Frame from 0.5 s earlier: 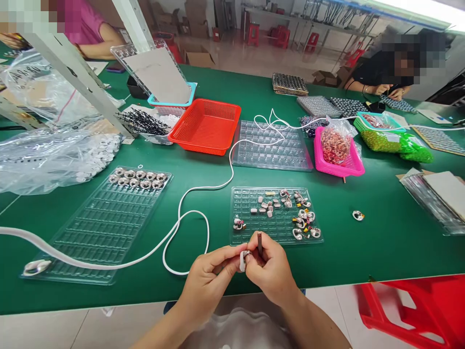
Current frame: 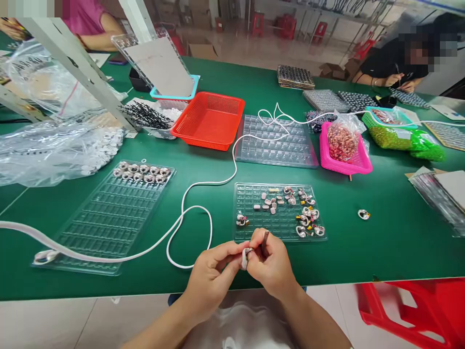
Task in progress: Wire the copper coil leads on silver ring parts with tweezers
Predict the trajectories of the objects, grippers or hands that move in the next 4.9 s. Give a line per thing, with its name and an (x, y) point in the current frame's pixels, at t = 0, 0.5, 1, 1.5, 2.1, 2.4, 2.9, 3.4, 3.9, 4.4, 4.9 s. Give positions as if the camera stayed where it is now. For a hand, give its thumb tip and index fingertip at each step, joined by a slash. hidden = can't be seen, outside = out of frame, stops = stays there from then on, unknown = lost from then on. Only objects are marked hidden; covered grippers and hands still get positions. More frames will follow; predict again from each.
silver ring part with leads: (246, 258) (241, 254) (245, 255) (241, 252) (242, 247) (242, 247) (242, 246) (244, 248) (242, 250) (241, 255) (249, 250)
left hand: (245, 257)/(256, 249) (245, 253)/(252, 244) (251, 255)/(257, 249) (245, 248)/(249, 243) (243, 245)/(246, 240) (244, 244)/(245, 241) (245, 245)/(245, 237) (248, 248)/(245, 243) (243, 249)/(245, 244) (245, 252)/(246, 249) (250, 253)/(253, 243)
right hand: (249, 256)/(254, 254) (245, 254)/(254, 254) (243, 248)/(254, 251) (249, 254)/(250, 253) (247, 253)/(247, 252) (246, 252)/(248, 254) (249, 249)/(250, 252) (248, 248)/(251, 249) (244, 249)/(250, 251) (249, 258)/(244, 252) (249, 245)/(251, 248)

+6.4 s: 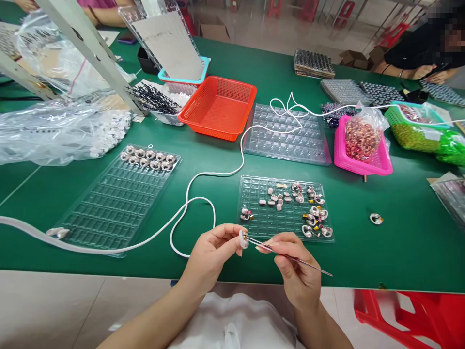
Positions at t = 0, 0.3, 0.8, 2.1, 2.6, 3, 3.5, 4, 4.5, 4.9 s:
metal tweezers: (290, 257) (291, 254) (297, 263) (316, 215) (292, 201) (275, 255) (250, 259) (247, 260) (251, 258) (270, 247)
silver ring part with leads: (243, 238) (244, 240) (245, 244) (254, 238) (245, 233) (240, 232) (242, 233) (243, 232) (245, 236) (250, 239)
left hand: (247, 236)/(246, 234) (248, 239)/(248, 237) (250, 244)/(249, 242) (259, 239)/(257, 240) (250, 232)/(250, 237) (245, 228)/(247, 235) (247, 231)/(248, 232) (249, 233)/(248, 231) (251, 234)/(249, 231) (253, 237)/(254, 235)
right hand: (277, 258)/(274, 249) (280, 254)/(274, 248) (282, 262)/(270, 259) (315, 216)/(304, 211) (292, 201)/(289, 203) (272, 247)/(270, 248) (255, 261)/(246, 241) (254, 261)/(247, 238) (256, 258)/(247, 238) (263, 251)/(261, 235)

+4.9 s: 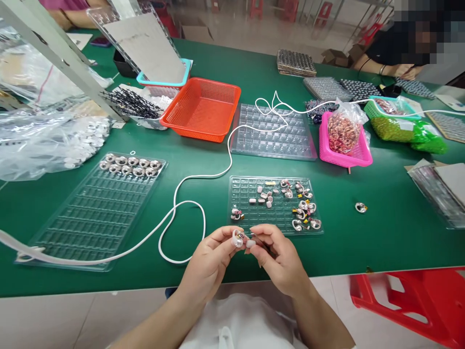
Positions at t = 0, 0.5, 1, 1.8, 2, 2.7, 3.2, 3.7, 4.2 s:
metal tweezers: (259, 244) (265, 252) (252, 254) (268, 253) (265, 254) (267, 250) (267, 249) (264, 241) (263, 240)
silver ring part with leads: (238, 238) (241, 239) (238, 236) (240, 243) (242, 249) (243, 254) (246, 252) stops
small silver cap: (251, 243) (250, 245) (251, 246) (251, 247) (249, 253) (248, 252) hidden hidden hidden
left hand: (241, 236)/(243, 234) (241, 236)/(240, 232) (239, 233)/(240, 230) (239, 239)/(240, 236) (242, 243)/(244, 239) (241, 251)/(247, 245) (242, 251)/(248, 242) (240, 251)/(253, 243) (238, 257)/(256, 244)
right hand: (252, 249)/(250, 233) (252, 252)/(247, 241) (251, 253)/(240, 241) (254, 253)/(253, 250) (253, 255)/(248, 251) (252, 255)/(247, 251) (249, 253)/(248, 248) (248, 251)/(245, 243) (250, 248)/(247, 244)

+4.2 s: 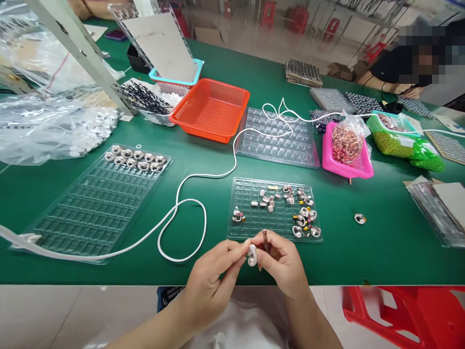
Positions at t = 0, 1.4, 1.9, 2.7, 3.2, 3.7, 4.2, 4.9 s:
metal tweezers: (265, 243) (258, 266) (251, 272) (275, 271) (264, 265) (254, 260) (252, 265) (254, 267)
silver ring part with leads: (252, 255) (241, 269) (242, 274) (257, 276) (247, 269) (242, 253) (238, 262) (242, 268)
left hand: (240, 258)/(260, 247) (245, 259)/(241, 244) (248, 266)/(244, 247) (260, 290)/(263, 247) (246, 283)/(253, 245) (234, 257)/(239, 257) (244, 256)/(245, 264) (251, 263)/(253, 271)
right hand: (252, 251)/(249, 246) (247, 269)/(238, 260) (247, 272)/(236, 266) (250, 278)/(242, 274) (238, 271)/(234, 272) (244, 255)/(237, 243) (240, 267)/(232, 246) (246, 269)/(231, 256)

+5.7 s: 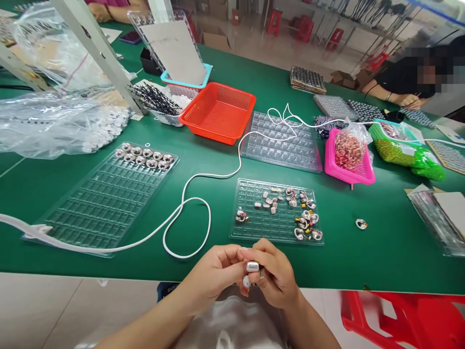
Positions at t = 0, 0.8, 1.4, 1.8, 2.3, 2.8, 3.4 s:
metal tweezers: (262, 274) (256, 282) (256, 302) (255, 307) (248, 305) (269, 262) (268, 263)
silver ring part with leads: (250, 272) (247, 277) (250, 277) (248, 275) (241, 273) (254, 254) (243, 248)
left hand: (259, 265)/(256, 273) (250, 282)/(240, 276) (255, 288)/(265, 256) (249, 282)/(260, 257) (245, 279)/(253, 255) (250, 269)/(250, 238) (246, 249)/(245, 253)
right hand: (254, 280)/(242, 253) (245, 284)/(234, 265) (249, 281)/(240, 271) (246, 286)/(240, 274) (240, 281)/(234, 272) (255, 256)/(248, 236) (254, 263)/(246, 241)

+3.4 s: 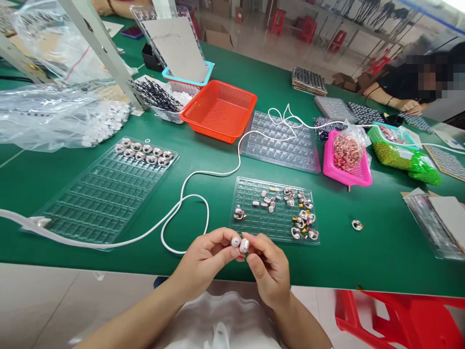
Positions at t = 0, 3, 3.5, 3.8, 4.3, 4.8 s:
metal tweezers: (264, 260) hidden hidden hidden (275, 260) (254, 214)
silver ring part with leads: (240, 244) (109, 160) hidden hidden hidden (156, 169)
left hand: (243, 246)/(242, 250) (123, 167)/(121, 160) (147, 170)/(154, 172) (149, 171)/(157, 175) (145, 183)/(155, 179) (202, 276)/(204, 286)

